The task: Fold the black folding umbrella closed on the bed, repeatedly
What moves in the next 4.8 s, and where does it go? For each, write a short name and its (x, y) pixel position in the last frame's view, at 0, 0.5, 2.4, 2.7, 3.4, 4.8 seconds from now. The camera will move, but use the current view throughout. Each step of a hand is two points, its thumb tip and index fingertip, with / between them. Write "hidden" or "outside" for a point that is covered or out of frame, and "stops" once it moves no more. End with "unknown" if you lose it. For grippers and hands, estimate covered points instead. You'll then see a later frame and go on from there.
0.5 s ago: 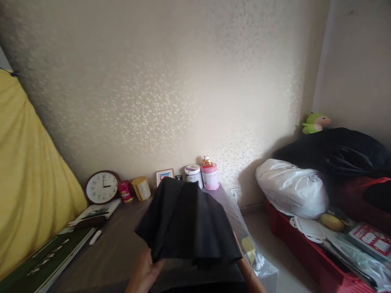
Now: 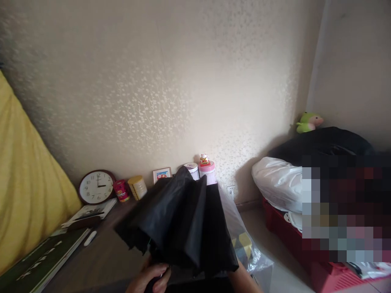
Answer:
black folding umbrella: (182, 221) (187, 228) (202, 231) (204, 230) stops
left hand: (167, 263)/(157, 281) (180, 257)/(175, 263) (192, 273)/(192, 237) (193, 276)/(193, 237) (196, 270)/(194, 247) (193, 262)/(199, 238)

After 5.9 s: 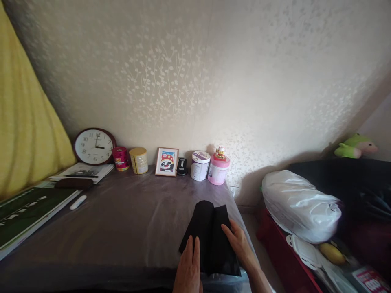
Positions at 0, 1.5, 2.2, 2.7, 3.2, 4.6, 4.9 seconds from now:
left hand: (189, 282)/(198, 239) (189, 277)/(197, 244) (192, 273)/(195, 239) (195, 262)/(195, 237) (191, 273)/(194, 240) (191, 275)/(191, 246) (186, 269)/(185, 246)
right hand: (223, 224)/(221, 224) (191, 228)/(185, 230) (202, 206)/(197, 203) (212, 208)/(209, 204) (233, 222)/(230, 222) (196, 210)/(196, 208) (192, 214)/(190, 212)

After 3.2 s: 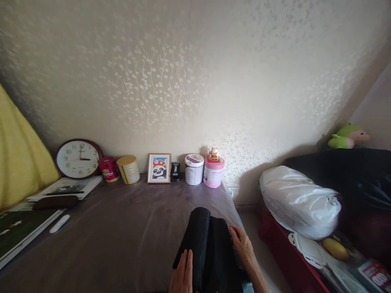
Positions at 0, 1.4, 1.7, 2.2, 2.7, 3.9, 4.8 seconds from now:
black folding umbrella: (206, 248) (200, 248) (199, 249) (199, 244) (198, 248) stops
left hand: (188, 291)/(191, 253) outside/(188, 259) (183, 287)/(181, 261) (187, 291)/(192, 251) outside/(190, 251) outside/(185, 250) outside/(184, 251)
right hand: (231, 228)/(228, 228) (191, 218)/(192, 216) (186, 224)/(185, 222) (184, 236)/(179, 239) (190, 228)/(184, 231) (222, 225)/(220, 230) (205, 209)/(203, 212)

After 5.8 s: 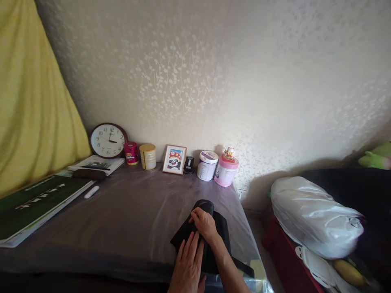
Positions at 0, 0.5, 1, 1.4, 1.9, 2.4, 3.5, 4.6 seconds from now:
left hand: (195, 272)/(203, 241) (188, 277)/(197, 238) (188, 277)/(194, 236) (188, 273)/(192, 235) (188, 272)/(192, 235) (189, 274)/(192, 236) (197, 270)/(200, 246) (182, 267)/(190, 232)
right hand: (194, 212)/(191, 217) (197, 221)/(191, 221) (207, 199)/(203, 199) unknown

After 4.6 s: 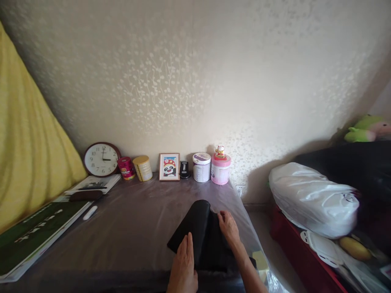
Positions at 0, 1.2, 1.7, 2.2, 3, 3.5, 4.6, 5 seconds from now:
black folding umbrella: (202, 234) hidden hidden (208, 234) (209, 238) (209, 238) (209, 232) (208, 234)

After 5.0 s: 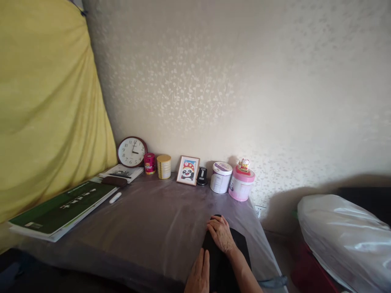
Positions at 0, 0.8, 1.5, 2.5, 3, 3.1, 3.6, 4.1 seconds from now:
left hand: (208, 292)/(206, 253) outside/(205, 254) outside/(204, 255) (207, 285)/(205, 257) (205, 289)/(206, 256) (206, 290)/(205, 253) (206, 291)/(204, 251) (208, 285)/(204, 251)

